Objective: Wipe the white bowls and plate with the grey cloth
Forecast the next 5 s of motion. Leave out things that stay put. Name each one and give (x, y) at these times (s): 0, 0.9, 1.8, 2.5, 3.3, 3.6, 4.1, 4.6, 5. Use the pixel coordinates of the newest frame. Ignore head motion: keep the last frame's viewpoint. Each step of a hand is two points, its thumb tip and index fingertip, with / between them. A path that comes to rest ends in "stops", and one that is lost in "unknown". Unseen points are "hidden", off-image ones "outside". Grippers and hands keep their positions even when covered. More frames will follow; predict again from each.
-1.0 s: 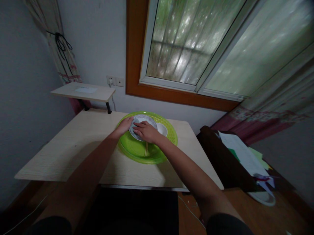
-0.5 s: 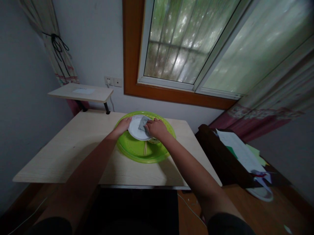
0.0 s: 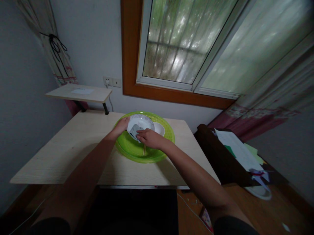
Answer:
white patterned plate: (140, 128) (140, 127) (140, 128) (139, 124) (139, 125) (138, 124) (138, 125) (139, 124) (137, 120)
grey cloth: (135, 131) (139, 121) (132, 123) (142, 130) (138, 118) (144, 128) (130, 129) (129, 121) (132, 128)
left hand: (130, 117)/(133, 121) (130, 117)/(133, 120) (130, 117)/(133, 120) (127, 115)/(130, 118) (129, 115)/(132, 117) (126, 114)/(129, 117) (126, 115)/(129, 118) (128, 111)/(132, 116) (126, 111)/(129, 114)
right hand: (138, 137)/(138, 140) (143, 126)/(143, 123) (135, 128)/(131, 126) (148, 134)/(144, 135) (143, 122)/(141, 120) (149, 130)/(148, 131) (131, 131)/(126, 130) (130, 120)/(127, 116) (136, 130)/(129, 130)

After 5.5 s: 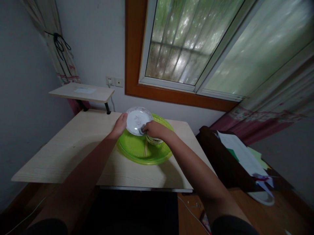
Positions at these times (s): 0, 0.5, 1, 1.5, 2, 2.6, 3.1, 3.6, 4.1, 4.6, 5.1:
white patterned plate: (139, 121) (139, 121) (142, 126) (141, 128) (141, 126) (140, 122) (142, 123) (147, 128) (147, 130) (143, 123) (139, 117)
grey cloth: (144, 129) (136, 131) (146, 119) (137, 116) (149, 128) (161, 125) (156, 134) (159, 119) (151, 115) (153, 115) (140, 128)
left hand: (127, 113)/(130, 115) (126, 113)/(129, 116) (133, 115)/(136, 118) (135, 116)/(138, 119) (133, 116)/(135, 118) (131, 115)/(133, 116) (132, 116)/(134, 117) (138, 122)/(139, 122) (142, 122)/(141, 120) (135, 116)/(135, 116) (129, 113)/(130, 113)
right hand: (149, 132)/(143, 133) (143, 134)/(136, 134) (149, 123)/(147, 122) (136, 125)/(133, 121) (150, 129)/(151, 130) (160, 123)/(160, 127) (152, 126)/(153, 126) (156, 120)/(156, 123) (149, 117)/(150, 119) (156, 111)/(155, 108) (143, 131)/(142, 130)

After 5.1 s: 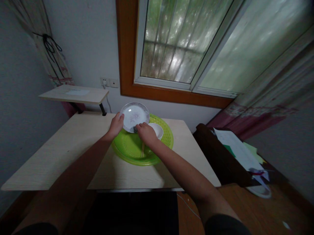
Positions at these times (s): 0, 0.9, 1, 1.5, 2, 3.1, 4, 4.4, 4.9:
grey cloth: (136, 129) (127, 127) (131, 127) (137, 128) (142, 125) (141, 126) (138, 130) (144, 131) (139, 131)
right hand: (139, 131)/(138, 130) (130, 134)/(124, 129) (133, 134)/(129, 130) (139, 133)/(135, 130) (145, 130)/(140, 127) (145, 130)/(140, 126) (143, 133)/(137, 130) (147, 129)/(142, 125) (143, 133)/(138, 130)

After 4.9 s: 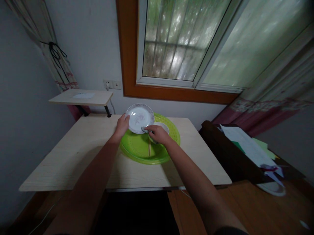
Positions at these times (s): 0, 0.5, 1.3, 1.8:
grey cloth: (145, 130) (151, 126) (148, 128) (142, 132)
right hand: (149, 132)/(144, 129) (154, 127)/(150, 123) (152, 130)/(147, 127) (145, 135)/(141, 134)

